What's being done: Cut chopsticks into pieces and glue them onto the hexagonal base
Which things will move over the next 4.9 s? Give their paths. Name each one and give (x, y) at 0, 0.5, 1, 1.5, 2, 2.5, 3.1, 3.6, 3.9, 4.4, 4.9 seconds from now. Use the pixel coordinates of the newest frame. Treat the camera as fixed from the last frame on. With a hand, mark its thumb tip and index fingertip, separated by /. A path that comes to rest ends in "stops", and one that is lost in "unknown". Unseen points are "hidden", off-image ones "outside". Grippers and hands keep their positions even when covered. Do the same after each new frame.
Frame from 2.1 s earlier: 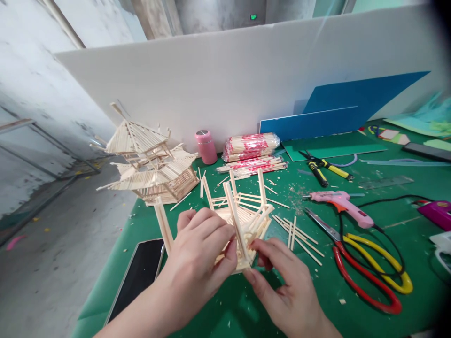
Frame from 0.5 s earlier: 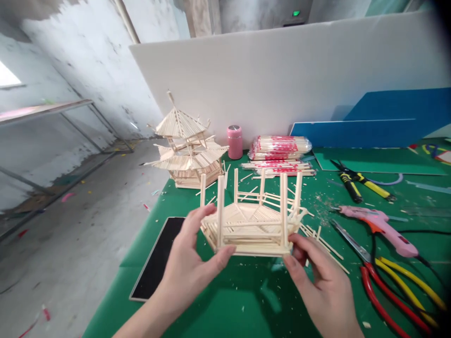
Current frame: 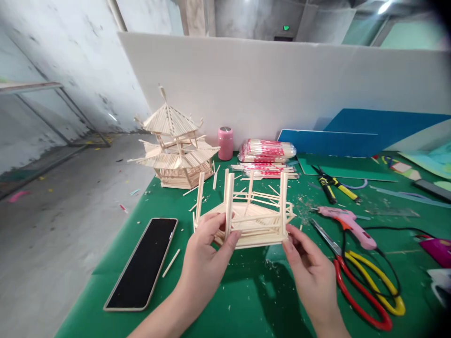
left hand: (236, 231)/(238, 226) (242, 229)/(244, 219) (239, 226)/(247, 222) (238, 226)/(243, 228) (237, 226)/(244, 221) (237, 225)/(239, 231) (236, 228)/(238, 230) (233, 226)/(238, 220) (230, 222)/(230, 213) (231, 219)/(227, 211) (229, 220)/(225, 215)
right hand: (284, 245)/(285, 229) (278, 236)/(269, 221) (246, 223)/(239, 220) (247, 224)/(236, 220) (245, 224)/(235, 220) (245, 224)/(235, 222) (243, 224)/(235, 219) (258, 224)/(248, 208) (299, 237)/(302, 225) (281, 244)/(284, 228) (277, 247)/(278, 237)

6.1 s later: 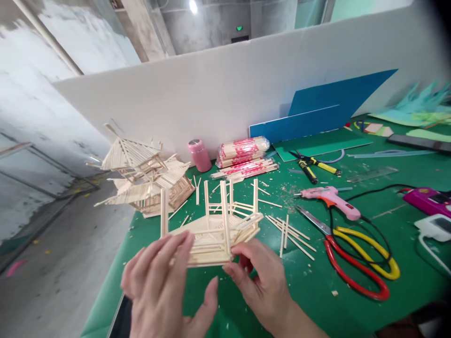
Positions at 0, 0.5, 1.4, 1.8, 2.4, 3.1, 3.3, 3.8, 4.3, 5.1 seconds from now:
hexagonal chopstick base with posts: (210, 237) (212, 235) (212, 235) (211, 237) (210, 237) (214, 237) (210, 234) (213, 233) (197, 238) (207, 235)
left hand: (202, 270)/(190, 236) (214, 262)/(222, 231) (213, 261)/(224, 233) (211, 250)/(222, 230) (216, 242)/(224, 241) (186, 254)/(184, 228) (191, 257)/(166, 228) (193, 256)/(172, 225) (173, 261)/(153, 234) (194, 264)/(179, 230)
right hand: (229, 266)/(230, 259) (228, 267)/(230, 259) (228, 268)/(228, 260) (231, 266)/(230, 258) (230, 269)/(229, 260) (240, 260)/(237, 252) (245, 253)/(242, 247) (243, 250)/(241, 245) (213, 264)/(210, 247) (248, 250)/(244, 238)

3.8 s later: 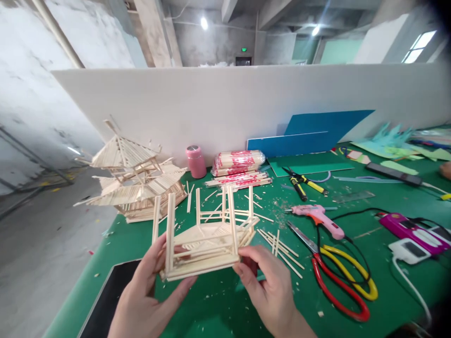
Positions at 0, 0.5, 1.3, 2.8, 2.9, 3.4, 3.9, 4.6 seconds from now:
hexagonal chopstick base with posts: (208, 245) (192, 249) (203, 247) (212, 259) stops
left hand: (183, 270)/(165, 234) (162, 275)/(141, 243) (186, 279)/(173, 240) (201, 280)/(201, 287) (200, 280)/(201, 287) (200, 281)/(202, 288) (199, 280)/(200, 281) (200, 292)/(193, 276)
right hand: (239, 265)/(236, 259) (208, 279)/(207, 260) (243, 265)/(239, 252) (256, 284)/(253, 272) (256, 285)/(253, 273) (255, 285)/(253, 273) (254, 284)/(252, 271) (253, 282)/(253, 264)

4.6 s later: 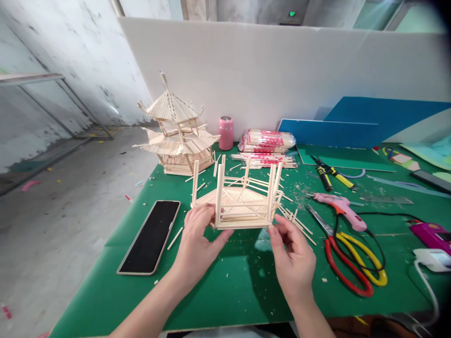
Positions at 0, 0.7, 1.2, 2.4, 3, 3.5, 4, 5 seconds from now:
hexagonal chopstick base with posts: (238, 206) (234, 203) (235, 203) (238, 202) (233, 206) (234, 208) (232, 211) (231, 212)
left hand: (228, 227)/(224, 215) (228, 228)/(227, 211) (228, 228)/(229, 210) (222, 224)/(221, 207) (215, 212)/(225, 216) (215, 221)/(224, 225) (219, 244)/(224, 242) (266, 303)/(273, 284)
right hand: (273, 232)/(275, 220) (232, 204)/(227, 204) (231, 206)/(225, 207) (270, 207)/(268, 197) (265, 210)/(261, 207) (264, 219)/(261, 215) (265, 239)/(262, 229) (388, 307)/(352, 260)

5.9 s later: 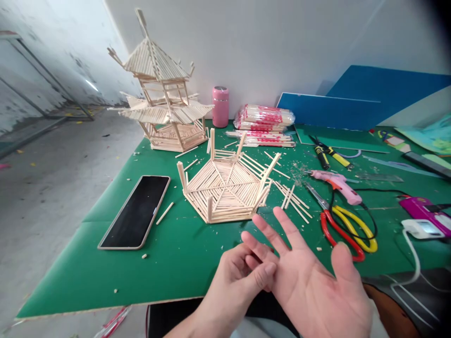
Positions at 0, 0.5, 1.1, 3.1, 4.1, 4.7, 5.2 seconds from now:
cut chopstick length: (279, 172) (279, 172) (279, 172) (279, 172) (279, 172) (279, 171) (267, 197)
left hand: (276, 262)/(273, 271) (241, 278)/(241, 262) (219, 280)/(227, 302) (211, 255)/(221, 247) (216, 211)/(215, 218) (214, 211)/(215, 217) (202, 215)/(204, 212)
right hand: (345, 237)/(277, 209) (269, 267)/(270, 224) (295, 262)/(242, 214) (301, 186)/(324, 166) (290, 171)/(290, 161) (274, 165)/(275, 161) unknown

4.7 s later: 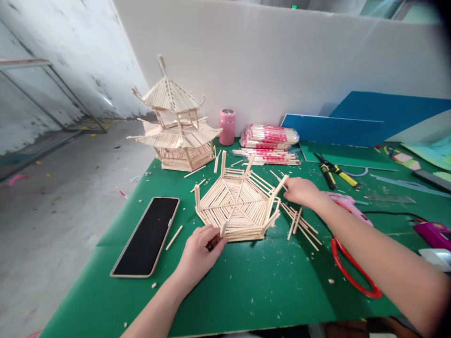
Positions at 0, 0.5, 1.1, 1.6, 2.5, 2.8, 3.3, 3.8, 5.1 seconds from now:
cut chopstick length: (287, 191) (276, 220) (256, 274) (259, 282) (279, 248) (279, 248) (279, 248) (279, 248) (270, 250)
tiny chopstick stub: (331, 281) (331, 281) (331, 281) (331, 281) (331, 281) (332, 277) (296, 268) (259, 259) hidden
left hand: (225, 237)/(226, 243) (215, 245)/(216, 241) (232, 289)/(241, 289) (248, 288)/(252, 290) (241, 280)/(244, 270) (287, 305)/(290, 279) (283, 277)/(288, 282) (263, 258)/(262, 266) unknown

